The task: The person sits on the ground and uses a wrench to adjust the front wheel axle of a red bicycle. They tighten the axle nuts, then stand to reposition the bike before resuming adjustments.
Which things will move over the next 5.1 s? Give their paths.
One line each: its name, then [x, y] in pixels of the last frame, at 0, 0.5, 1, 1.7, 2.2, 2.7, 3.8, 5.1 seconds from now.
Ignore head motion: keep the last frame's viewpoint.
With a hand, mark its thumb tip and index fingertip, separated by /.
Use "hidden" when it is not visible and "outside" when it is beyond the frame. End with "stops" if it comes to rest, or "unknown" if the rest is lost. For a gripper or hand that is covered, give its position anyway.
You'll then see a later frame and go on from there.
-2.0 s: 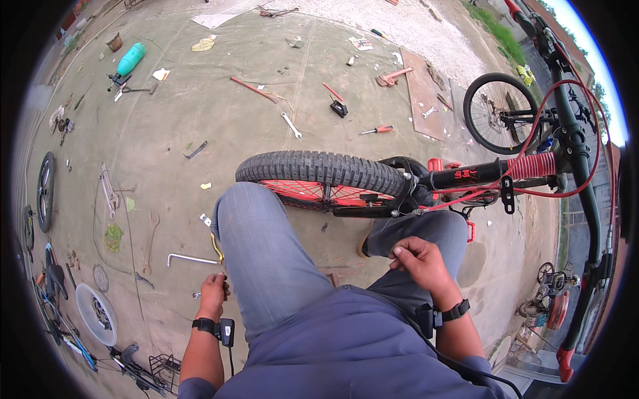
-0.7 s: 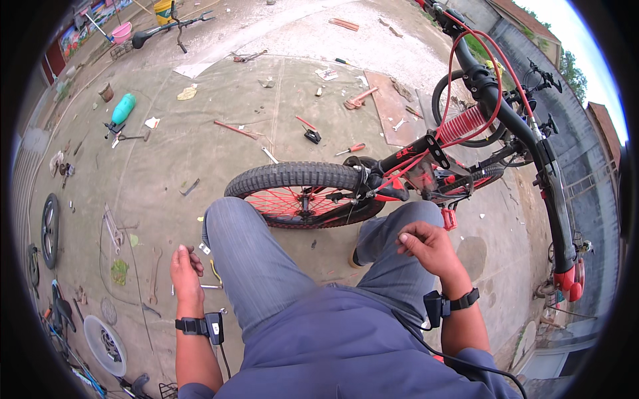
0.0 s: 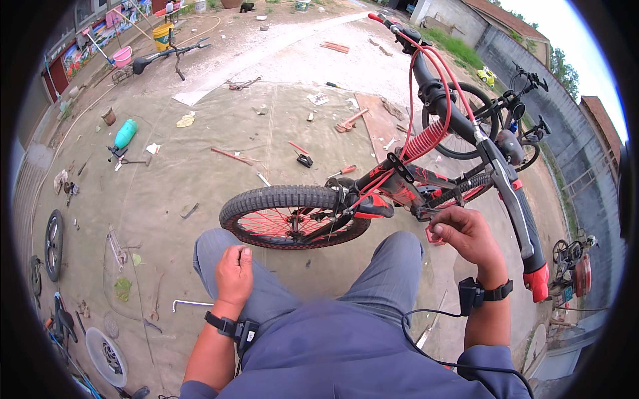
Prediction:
left hand: [246, 250]/[245, 252] [251, 252]/[248, 253] [243, 275]/[239, 276] [226, 260]/[220, 276] [214, 230]/[205, 241] [178, 298]/[169, 300] outside unknown
right hand: [437, 229]/[435, 227] [508, 198]/[512, 199] [522, 197]/[518, 205] [506, 313]/[496, 323] outside outside unknown

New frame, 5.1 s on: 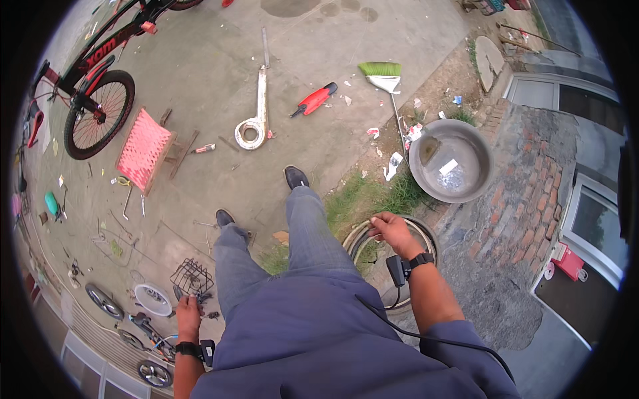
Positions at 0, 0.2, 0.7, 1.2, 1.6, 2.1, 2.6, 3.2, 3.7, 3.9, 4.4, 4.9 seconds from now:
small silver wrench: hidden hidden hidden [243, 258] [243, 258] [243, 258] [246, 256] [232, 273] [163, 279] [136, 267] [104, 242] [97, 193]
left hand: [192, 300]/[196, 306] [237, 314]/[243, 319] [292, 329]/[298, 330] [274, 321]/[277, 321] [258, 286]/[257, 288] [253, 257]/[249, 258] [256, 253]/[253, 255] [237, 268]/[242, 268] [164, 272]/[169, 272] [138, 259]/[143, 260] [106, 236]/[112, 235] [101, 190]/[106, 189]
right hand: [368, 221]/[366, 223] [401, 192]/[399, 196] [365, 176]/[367, 180] [291, 237]/[295, 234] [248, 274]/[250, 271] [220, 253]/[221, 250] [211, 248]/[211, 246] [216, 245]/[220, 240] [140, 157]/[151, 152] [112, 153]/[122, 148] [90, 143]/[101, 139] [99, 99]/[107, 96]

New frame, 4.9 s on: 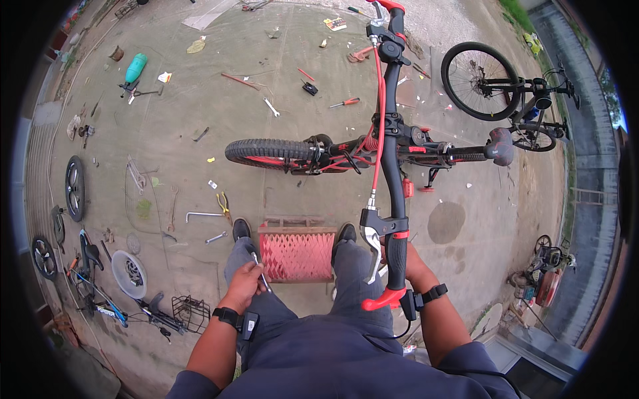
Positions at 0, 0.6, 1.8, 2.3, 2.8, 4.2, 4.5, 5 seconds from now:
small silver wrench: [262, 273] [270, 214] [265, 189] [271, 190] [285, 196] [309, 192] [307, 189] [304, 179]
left hand: [260, 264]/[265, 269] [271, 207]/[273, 213] [266, 181]/[269, 183] [270, 183]/[271, 186] [287, 188]/[289, 192] [314, 182]/[315, 190] [312, 185]/[312, 189] [304, 185]/[300, 183]
right hand: [376, 252]/[375, 249] [364, 209]/[365, 198] [345, 171]/[359, 160] [313, 173]/[320, 166] [319, 172]/[318, 166] [316, 177]/[314, 175] stops

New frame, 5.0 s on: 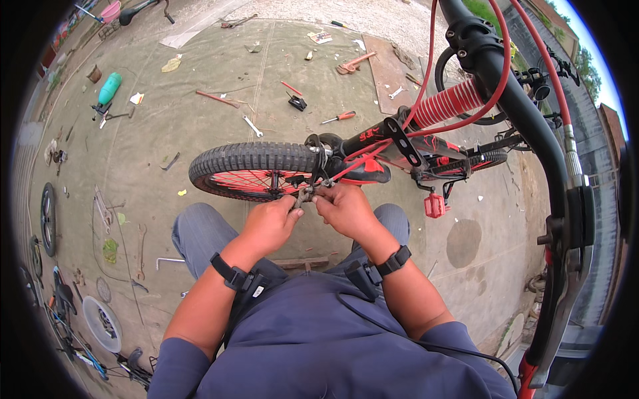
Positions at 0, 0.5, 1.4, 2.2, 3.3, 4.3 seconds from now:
small silver wrench: [298, 202] [305, 221] [304, 203] [293, 202] [289, 195] [290, 197]
left hand: [299, 212]/[292, 210] [312, 210]/[316, 220] [307, 214]/[299, 212] [300, 213]/[289, 213] [296, 182]/[299, 179] [294, 175]/[299, 178]
right hand: [316, 201]/[314, 196] [315, 201]/[313, 195] [318, 200]/[317, 197] [316, 200]/[317, 199] [317, 202]/[312, 193] [303, 216]/[303, 185]

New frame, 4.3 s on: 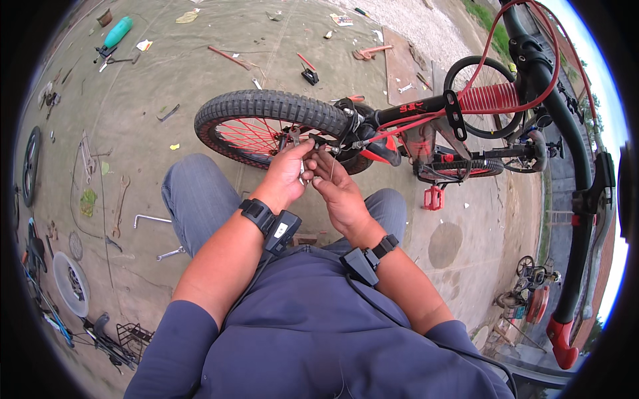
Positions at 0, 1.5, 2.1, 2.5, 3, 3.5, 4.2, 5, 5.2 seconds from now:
right hand: [314, 182]/[317, 151] [336, 146]/[331, 160] [341, 146]/[332, 166] [338, 149]/[333, 161] [336, 152]/[331, 157] [336, 151]/[331, 156] [335, 152]/[330, 158] [310, 170]/[316, 157] [310, 169]/[317, 156]

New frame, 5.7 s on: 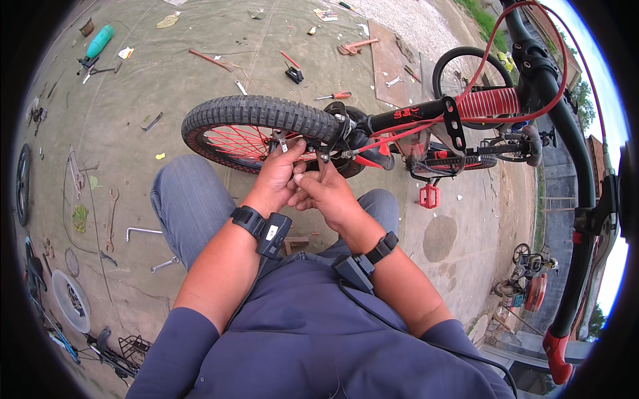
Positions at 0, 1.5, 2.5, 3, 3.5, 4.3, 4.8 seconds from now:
right hand: [298, 178]/[303, 166] [300, 184]/[312, 158] [302, 181]/[310, 161] [301, 181]/[307, 163] [300, 180]/[312, 157] [299, 183]/[305, 168] [296, 189]/[299, 202]

